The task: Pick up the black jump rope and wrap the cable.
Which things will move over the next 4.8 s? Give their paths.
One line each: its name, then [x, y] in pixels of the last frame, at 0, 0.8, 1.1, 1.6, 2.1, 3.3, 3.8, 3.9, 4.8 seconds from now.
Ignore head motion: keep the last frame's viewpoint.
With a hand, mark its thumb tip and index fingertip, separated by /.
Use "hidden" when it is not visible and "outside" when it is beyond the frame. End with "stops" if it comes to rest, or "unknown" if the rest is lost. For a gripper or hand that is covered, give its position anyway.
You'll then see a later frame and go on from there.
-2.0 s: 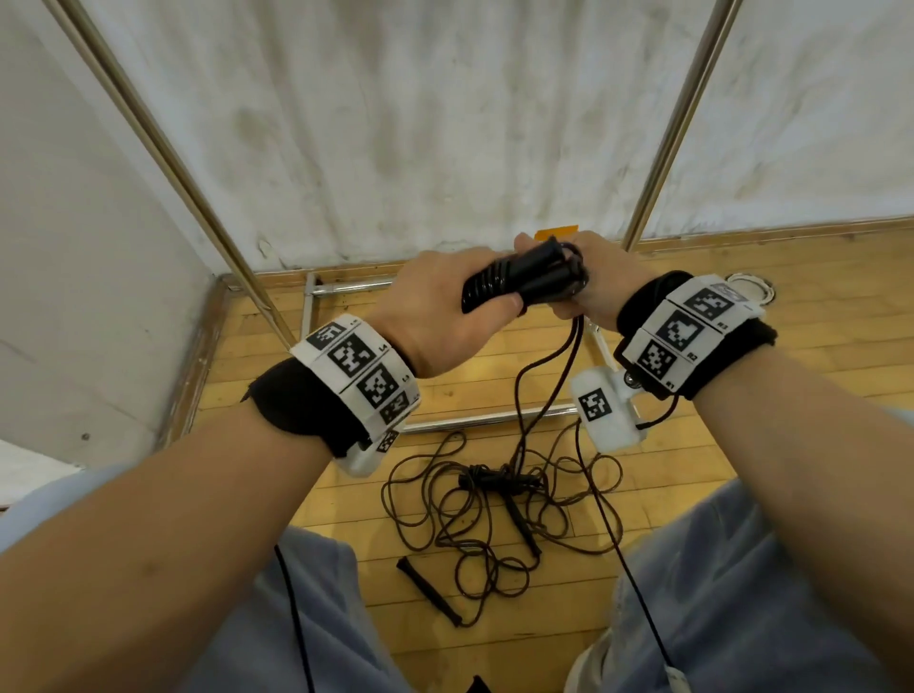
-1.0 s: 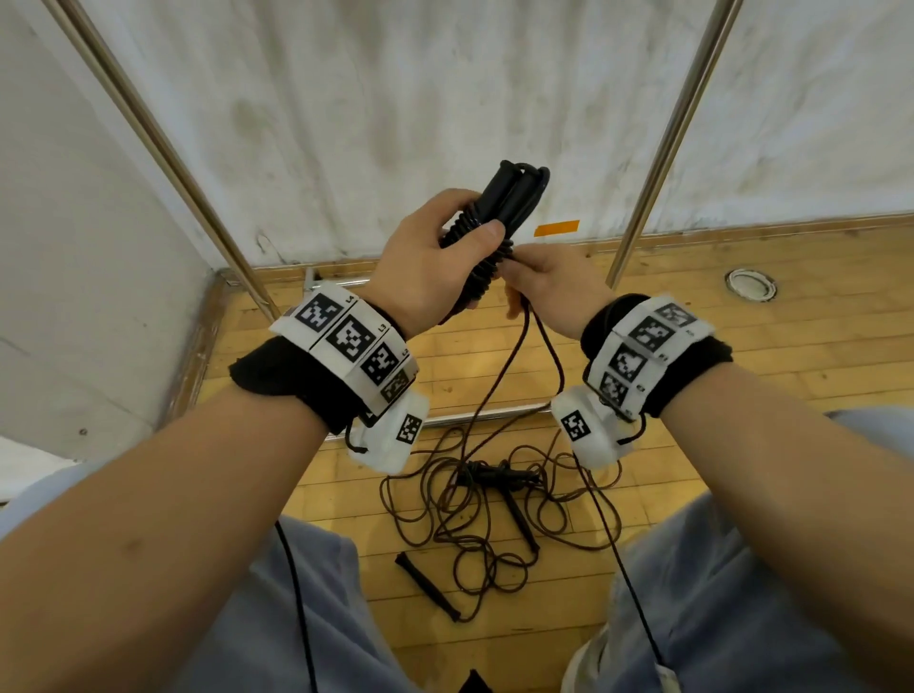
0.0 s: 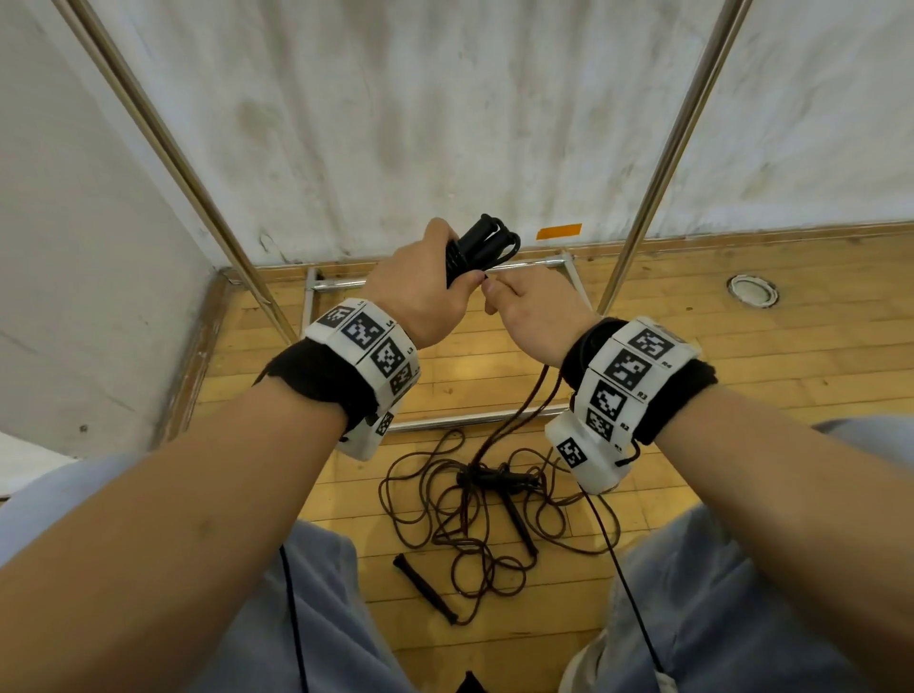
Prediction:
black jump rope: [477, 247] [513, 324] [518, 329] [513, 267] [480, 230] [448, 221] [457, 239] [455, 248] [507, 311]
left hand: [475, 267]/[451, 246] [520, 338]/[507, 322] [530, 342]/[510, 335] [518, 278]/[509, 285] [486, 233]/[487, 223] [456, 221]/[453, 203] [461, 250]/[434, 229] [460, 260]/[434, 235] [525, 325]/[512, 303]
right hand: [485, 273]/[487, 311] [498, 262]/[527, 290] [500, 258]/[539, 287] [514, 265]/[509, 280] [499, 255]/[483, 267] [503, 241]/[484, 262] [489, 259]/[488, 293] [487, 261]/[488, 299] [495, 253]/[532, 291]

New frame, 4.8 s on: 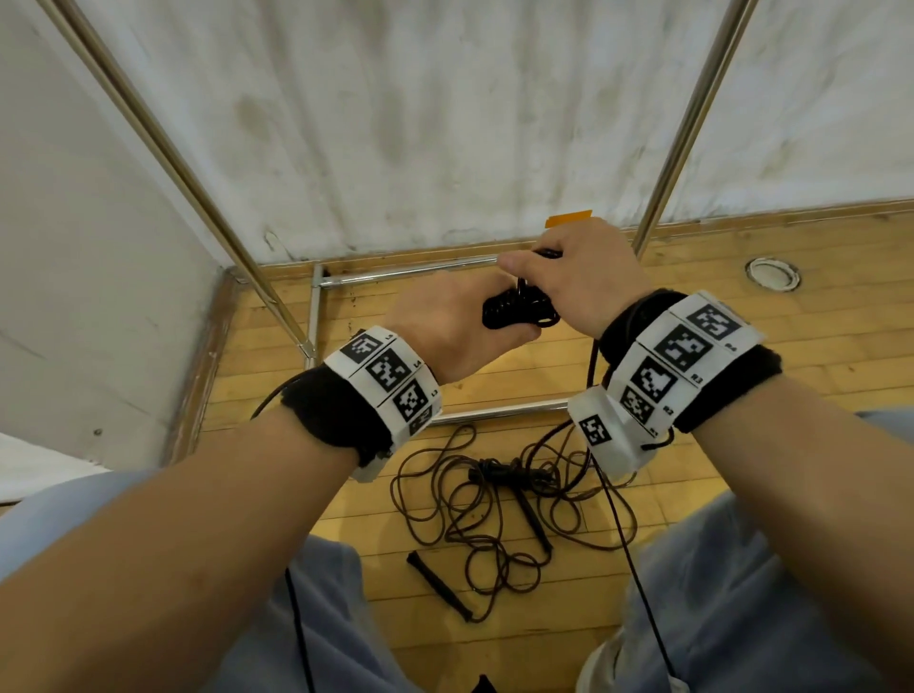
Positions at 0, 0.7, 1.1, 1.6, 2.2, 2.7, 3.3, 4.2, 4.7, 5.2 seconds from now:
black jump rope: [514, 307] [493, 314] [501, 287] [478, 227] [482, 231] [422, 207] [396, 214] [460, 215] [453, 208] [450, 219]
left hand: [533, 322]/[520, 298] [501, 317]/[492, 308] [516, 300]/[511, 281] [493, 228]/[481, 235] [500, 222]/[492, 218] [423, 156]/[421, 175] [395, 180]/[387, 192] [468, 217]/[452, 197] [457, 216]/[438, 177] [456, 228]/[429, 200]
right hand: [500, 247]/[540, 286] [521, 250]/[508, 254] [526, 237]/[517, 269] [521, 242]/[498, 251] [496, 280]/[479, 297] [487, 238]/[460, 249] [493, 277]/[506, 247] [503, 243]/[494, 271] [487, 241]/[500, 281] [492, 227]/[512, 286]

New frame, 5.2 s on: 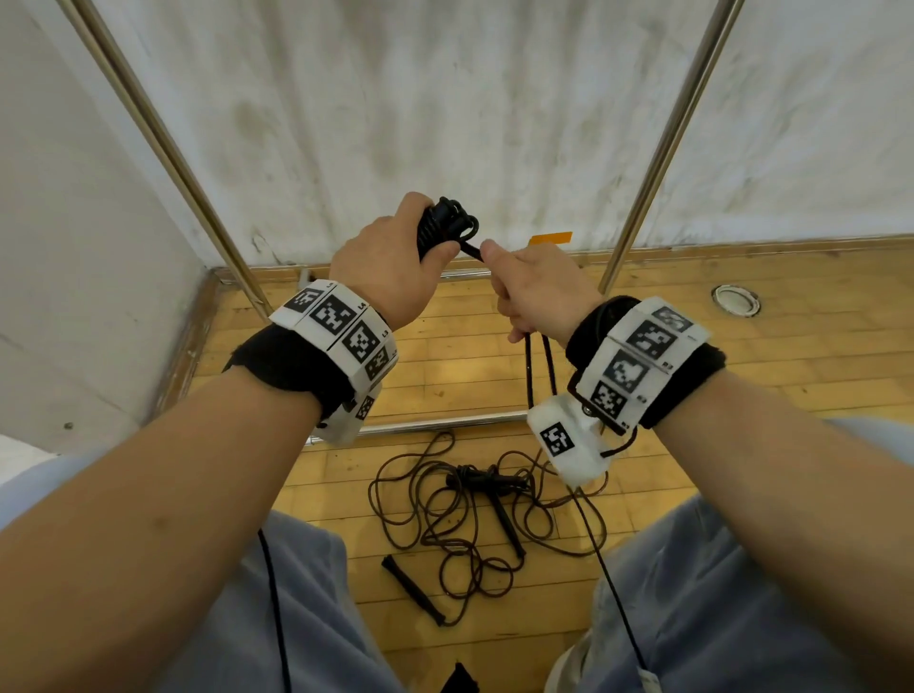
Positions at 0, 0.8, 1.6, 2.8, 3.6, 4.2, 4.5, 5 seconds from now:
black jump rope: [443, 229] [475, 296] [490, 271] [467, 250] [465, 280] [472, 266] [469, 265] [468, 256]
left hand: [447, 238]/[423, 211] [490, 309]/[477, 285] [523, 286]/[500, 268] [487, 259]/[471, 239] [490, 273]/[462, 230] [493, 297]/[479, 241] [497, 277]/[471, 232] [501, 257]/[489, 236]
right hand: [482, 238]/[497, 292] [501, 242]/[504, 279] [498, 234]/[494, 277] [486, 282]/[483, 301] [507, 266]/[495, 287] [496, 263]/[508, 296] [508, 265]/[505, 295] [506, 251]/[495, 267]

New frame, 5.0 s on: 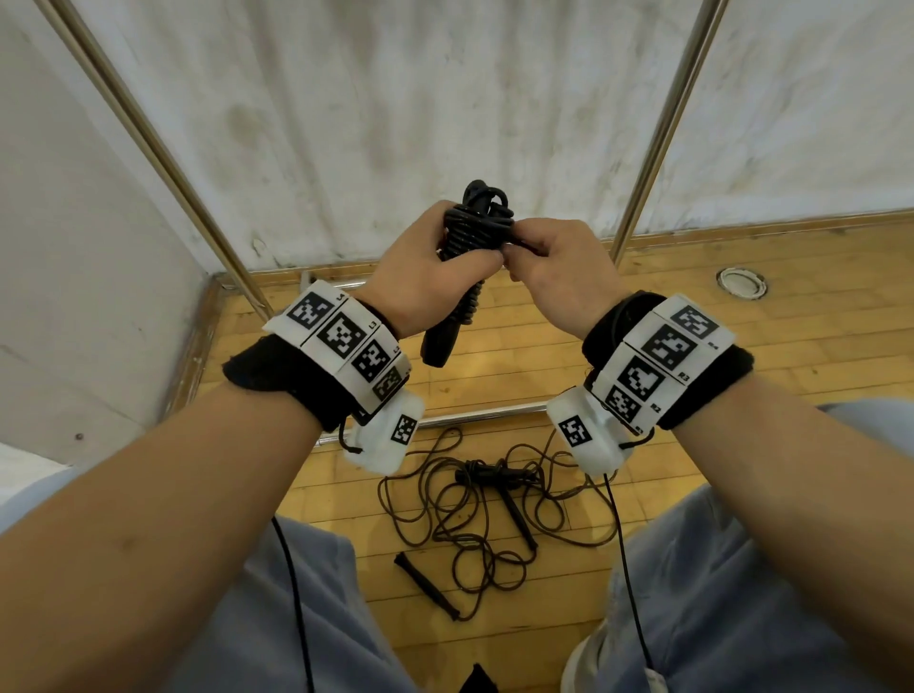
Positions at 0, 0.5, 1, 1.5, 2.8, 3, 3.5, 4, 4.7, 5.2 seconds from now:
black jump rope: [466, 250] [445, 241] [454, 242] [461, 242] [465, 293] [460, 291] [466, 301] [466, 297] [468, 298] [483, 300]
left hand: [499, 249]/[487, 228] [471, 227]/[450, 219] [471, 220]/[457, 215] [476, 228]/[458, 217] [494, 259]/[495, 255] [488, 255]/[488, 248] [492, 260]/[500, 261] [493, 254]/[497, 244] [492, 258]/[501, 247] [507, 265]/[518, 254]
right hand: [505, 243]/[494, 259] [513, 239]/[496, 245] [502, 250]/[484, 233] [502, 250]/[480, 249] [501, 260]/[509, 255] [497, 251]/[496, 246] [502, 264]/[513, 259] [505, 249]/[511, 244] [509, 255]/[515, 247] [519, 259]/[527, 259]

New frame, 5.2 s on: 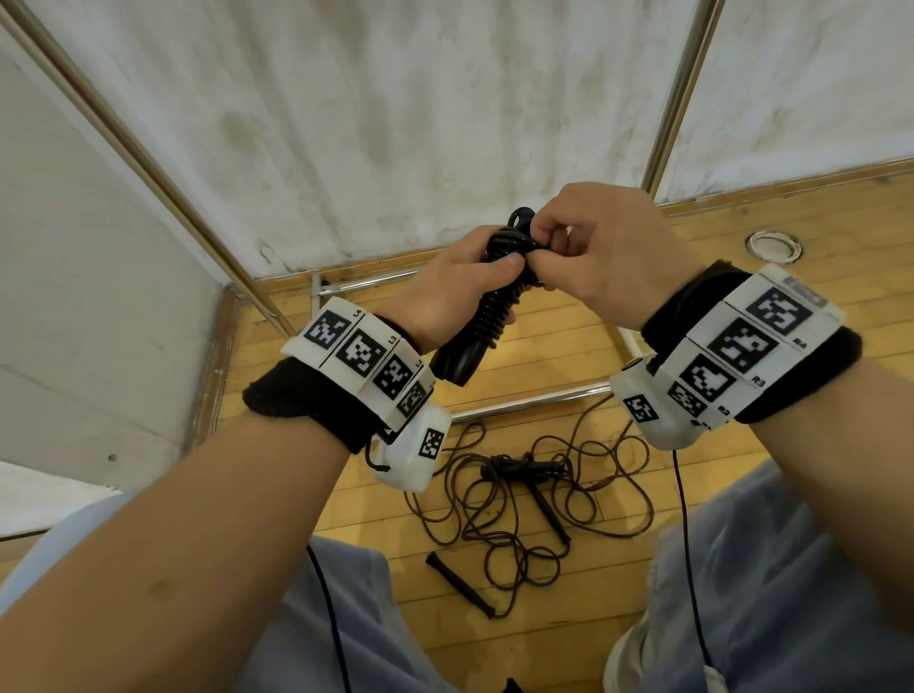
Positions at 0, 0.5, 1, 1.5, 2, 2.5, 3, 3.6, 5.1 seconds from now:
black jump rope: [493, 300] [497, 295] [507, 304] [497, 292] [493, 287] [491, 292] [495, 284] [492, 250] [505, 273]
left hand: [515, 260]/[526, 246] [518, 235]/[533, 244] [515, 244]/[531, 275] [502, 238]/[516, 242] [500, 244]/[523, 244] [506, 242]/[506, 276] [501, 230]/[520, 236] [533, 233]/[514, 218] [541, 257]/[524, 229]
right hand: [528, 253]/[536, 253] [517, 269]/[540, 256] [530, 266]/[547, 264] [524, 250]/[530, 245] [526, 236]/[518, 237] [518, 258]/[522, 275] [544, 230]/[541, 235] [540, 224]/[542, 239] [552, 212]/[532, 200]

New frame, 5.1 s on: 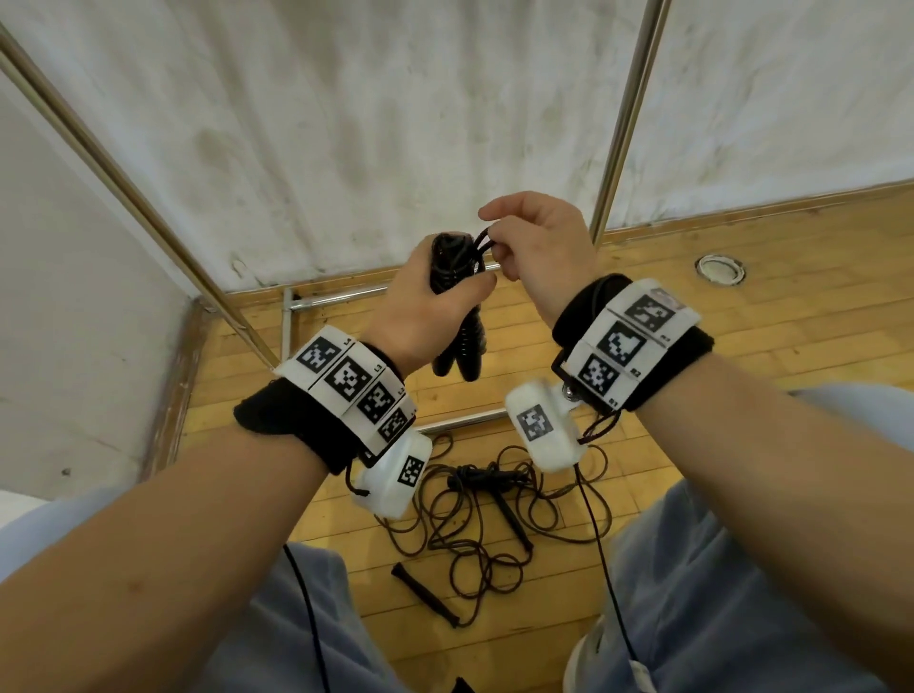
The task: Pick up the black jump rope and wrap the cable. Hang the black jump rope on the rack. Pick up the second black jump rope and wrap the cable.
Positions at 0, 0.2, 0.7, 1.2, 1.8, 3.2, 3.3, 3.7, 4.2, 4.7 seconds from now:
black jump rope: [458, 286] [453, 259] [452, 268] [433, 265] [407, 111] outside outside outside hidden hidden
left hand: [490, 272]/[475, 247] [479, 273]/[472, 231] [486, 268]/[476, 261] [476, 249]/[456, 251] outside unknown
right hand: [501, 232]/[481, 222] [484, 223]/[469, 233] [492, 209]/[512, 259] [475, 203]/[482, 228] outside unknown

